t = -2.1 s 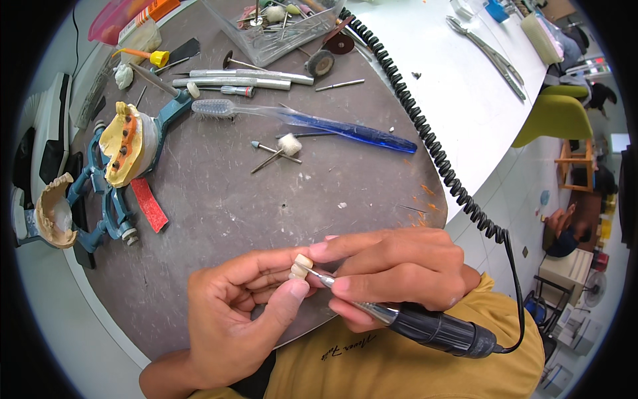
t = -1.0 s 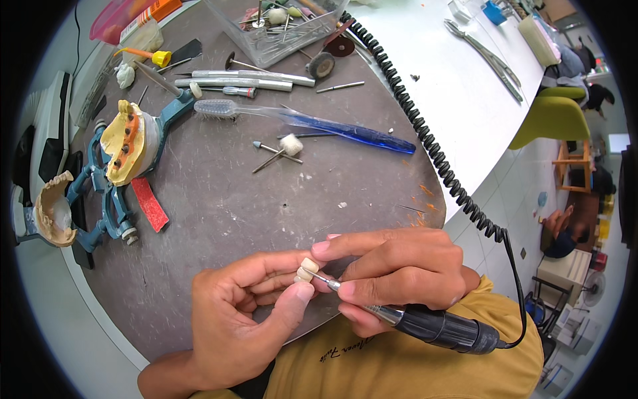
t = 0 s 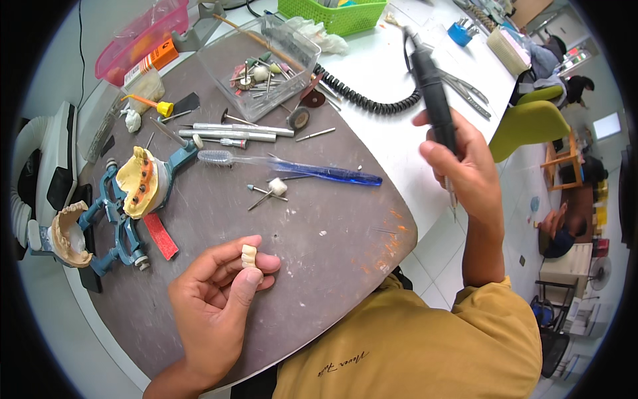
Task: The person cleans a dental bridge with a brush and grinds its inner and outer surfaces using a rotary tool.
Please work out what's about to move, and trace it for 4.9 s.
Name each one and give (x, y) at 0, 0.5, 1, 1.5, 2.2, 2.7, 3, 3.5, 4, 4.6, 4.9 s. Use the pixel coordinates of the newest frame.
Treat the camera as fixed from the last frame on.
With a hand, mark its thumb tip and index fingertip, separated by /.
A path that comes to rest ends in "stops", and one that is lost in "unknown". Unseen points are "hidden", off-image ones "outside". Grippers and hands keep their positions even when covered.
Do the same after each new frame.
ivory dental bridge: (248, 256) (253, 257) (254, 259) (256, 260) (256, 254) (257, 257) (270, 264) (289, 280) stops
black rotary handpiece: (439, 112) (387, 127) (384, 123) (384, 123) (384, 123) (452, 114) (439, 277) (378, 335) stops
blue and clear toothbrush: (291, 167) (291, 167) (355, 228) (284, 247) (301, 220) stops
thin metal bur: (455, 214) (450, 197) (444, 180) (444, 180) (453, 199) (458, 213) (354, 267) (305, 287) (304, 294) stops
left hand: (257, 269)/(255, 241) (259, 270)/(261, 241) (265, 269)/(264, 249) (264, 268)/(258, 241) (268, 274)/(255, 220) (268, 281)/(255, 222) (277, 285)/(271, 235) (285, 295)/(293, 258) (286, 297)/(292, 261) stops
right hand: (422, 146)/(419, 128) (370, 143)/(377, 108) (400, 222)/(351, 199) (350, 257)/(292, 226) (392, 153)/(423, 129) (459, 141)/(448, 163) (415, 288)/(386, 260) (320, 312)/(332, 300) (320, 317)/(325, 303) stops

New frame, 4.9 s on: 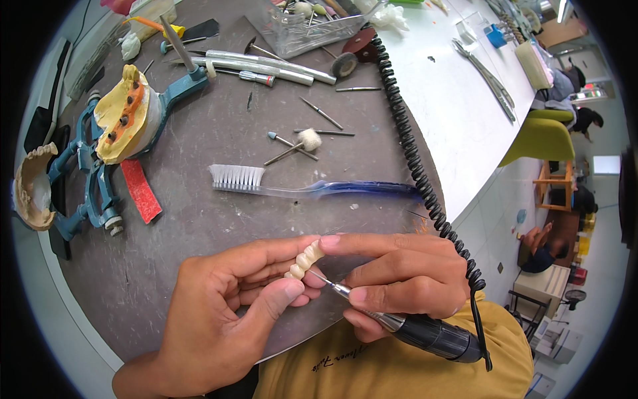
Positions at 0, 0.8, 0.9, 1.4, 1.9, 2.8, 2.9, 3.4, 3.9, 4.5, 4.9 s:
black rotary handpiece: (421, 332) (412, 333) (412, 332) (411, 332) (407, 335) (409, 335) (410, 334) (412, 333) (411, 332) (408, 337) (459, 303)
thin metal bur: (321, 277) (315, 278) (315, 277) (315, 278) (314, 279) (314, 278) (313, 278) (313, 279) (314, 278) (310, 279) (366, 217)
right hand: (342, 309)/(352, 292) (349, 305)/(347, 288) (347, 306)/(345, 287) (345, 306)/(346, 288) (336, 297)/(349, 289) (337, 295)/(351, 289) (337, 296)/(351, 289) (339, 304)/(350, 290) (342, 308)/(348, 288) (343, 305)/(347, 288) (369, 303)/(395, 253)

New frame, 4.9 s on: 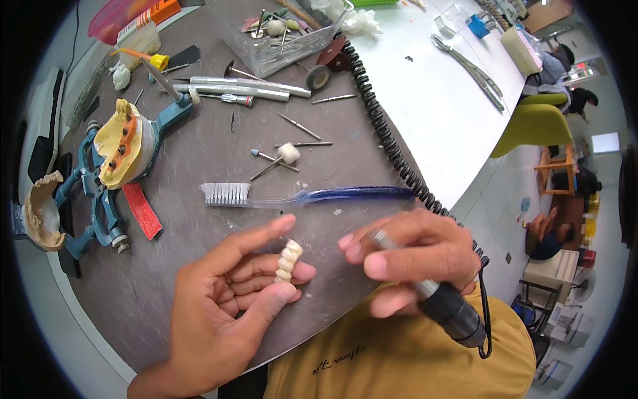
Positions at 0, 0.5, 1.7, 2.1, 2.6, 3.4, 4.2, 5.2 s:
ivory dental bridge: (287, 261) (264, 248) (268, 255) (275, 248) (293, 259) (291, 264) (280, 266) (196, 201)
black rotary handpiece: (439, 301) (450, 236) (460, 213) (494, 268) (415, 333) (403, 332) (431, 294) (550, 176)
blue and clear toothbrush: (311, 197) (333, 180) (355, 172) (340, 180) stops
thin metal bur: (352, 219) (421, 118) (429, 101) (380, 182) (312, 280) (302, 280) (321, 231) (599, 280)
left hand: (291, 285)/(283, 224) (282, 271)/(268, 218) (287, 277)/(272, 226) (292, 279)/(269, 202) (293, 288)/(293, 225) (296, 289)/(297, 230) (292, 296)/(279, 231) (191, 231)/(187, 185)
right hand: (357, 303)/(377, 254) (377, 188)/(412, 188) (388, 176)/(434, 166) (419, 263)/(419, 198) (331, 307)/(347, 294) (329, 314)/(328, 289) (333, 295)/(348, 247) (560, 214)/(549, 127)

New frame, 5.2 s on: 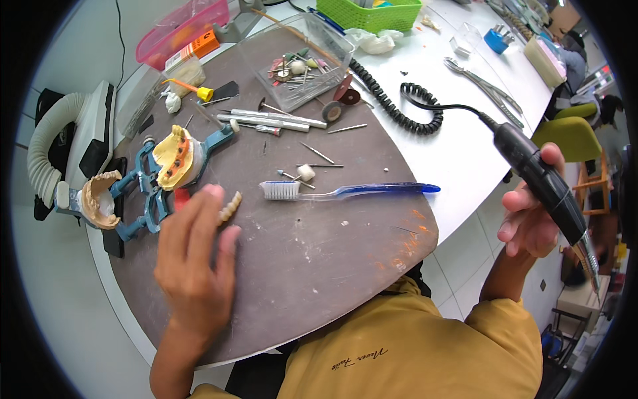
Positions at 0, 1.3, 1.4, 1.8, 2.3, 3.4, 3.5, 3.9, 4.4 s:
black rotary handpiece: (548, 190) (398, 190) (423, 200) (443, 215) (436, 217) (415, 211) (415, 210) (398, 195) (431, 244)
thin metal bur: (599, 299) (317, 132) (297, 119) (279, 138) (264, 156) stops
blue-tipped polishing bur: (294, 179) (294, 179) (294, 179) (294, 179) hidden hidden hidden (312, 145) (373, 294)
left hand: (226, 232)/(225, 197) (455, 230)/(444, 218) (456, 234)/(444, 223) (464, 247)/(455, 235) (460, 249)/(452, 227) (451, 245)/(448, 220) (451, 245)/(448, 219) (449, 237)/(447, 224) (449, 252)/(462, 216)
right hand: (562, 228)/(545, 138) (370, 234)/(376, 167) (321, 196)/(337, 164) (277, 153)/(291, 137) (267, 134)/(271, 126) (298, 164)/(283, 156) (299, 164)/(284, 155) (367, 227)/(389, 162) (439, 320)/(444, 219)

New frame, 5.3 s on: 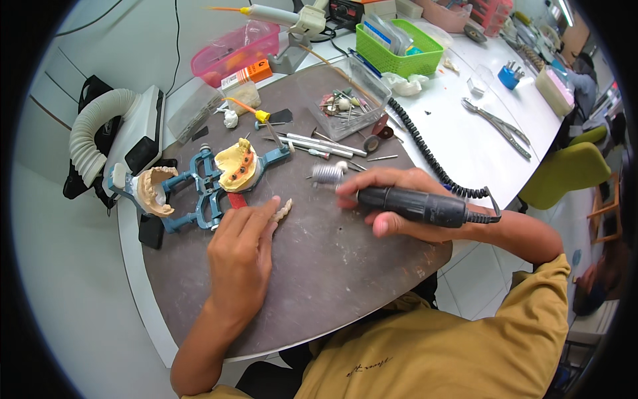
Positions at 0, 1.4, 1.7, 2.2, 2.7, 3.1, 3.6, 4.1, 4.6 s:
black rotary handpiece: (404, 203) (383, 232) stops
blue and clear toothbrush: (344, 177) (347, 152) stops
left hand: (273, 230)/(273, 200) (297, 231)/(291, 198) (291, 226)/(288, 204) (292, 224)/(290, 201) (294, 226)/(289, 203) (297, 229)/(289, 203) (299, 231)/(290, 202) (293, 226)/(288, 203) (291, 226)/(284, 200)
right hand: (376, 245)/(344, 191) (324, 229)/(323, 209) (326, 229)/(322, 210) (326, 232)/(320, 213) (327, 229)/(318, 212) (328, 231)/(320, 211) (327, 230)/(321, 210) (328, 232)/(321, 212) (324, 227)/(322, 209)

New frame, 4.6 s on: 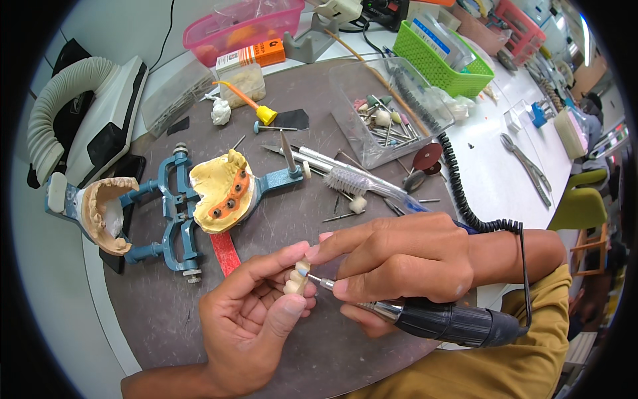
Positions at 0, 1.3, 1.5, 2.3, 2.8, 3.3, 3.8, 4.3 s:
ivory dental bridge: (297, 277) (299, 266) (299, 272) (299, 278) (299, 278) (300, 278) (296, 266) (290, 264)
blue-tipped polishing bur: (311, 276) (317, 276) (313, 284) (308, 288) (309, 283) (314, 283) (320, 290) (314, 288)
left hand: (301, 296)/(287, 245) (302, 296)/(280, 238) (300, 297)/(278, 236) (300, 300)/(282, 242) unknown
right hand: (348, 298)/(352, 282) (344, 307)/(350, 289) (339, 309)/(350, 291) (335, 310)/(345, 293) (334, 306)/(347, 293) (342, 309)/(351, 290) (346, 310)/(361, 294) (339, 311)/(354, 295)

